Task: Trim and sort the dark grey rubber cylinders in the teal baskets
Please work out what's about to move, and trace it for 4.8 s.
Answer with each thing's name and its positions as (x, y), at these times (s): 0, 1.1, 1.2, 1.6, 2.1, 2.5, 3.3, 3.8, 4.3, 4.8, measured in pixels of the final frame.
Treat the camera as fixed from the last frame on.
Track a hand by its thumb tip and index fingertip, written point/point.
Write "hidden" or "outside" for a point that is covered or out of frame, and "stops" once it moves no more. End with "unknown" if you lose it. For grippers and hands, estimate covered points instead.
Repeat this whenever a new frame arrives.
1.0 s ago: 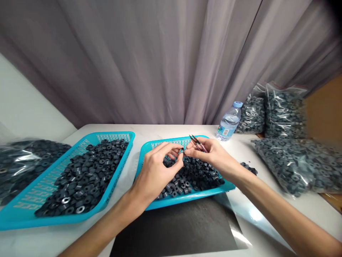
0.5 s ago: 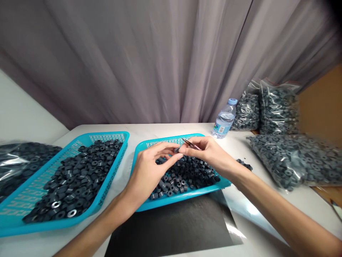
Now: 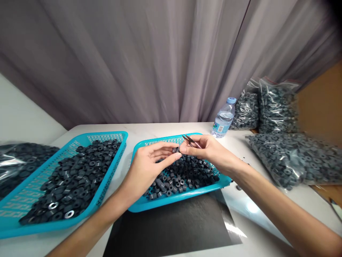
small metal thread snips: (192, 142) (193, 139) (193, 138) (193, 139) (193, 139) (157, 131) (188, 154) (244, 160) (207, 153) (204, 155)
left hand: (182, 155)/(180, 148) (184, 161)/(183, 149) (183, 160)/(184, 150) (182, 156)/(185, 150) (182, 155)/(182, 150) (180, 173)/(180, 172) (181, 163)/(179, 156) (175, 197)/(172, 190) (142, 195)/(144, 193) (152, 161)/(154, 165)
right hand: (181, 151)/(183, 153) (181, 151)/(183, 147) (182, 151)/(182, 144) (182, 151)/(181, 143) (181, 152)/(181, 144) (141, 141)/(144, 139) (174, 157)/(182, 164) (240, 162)/(239, 163) (210, 152)/(203, 154) (207, 154)/(198, 154)

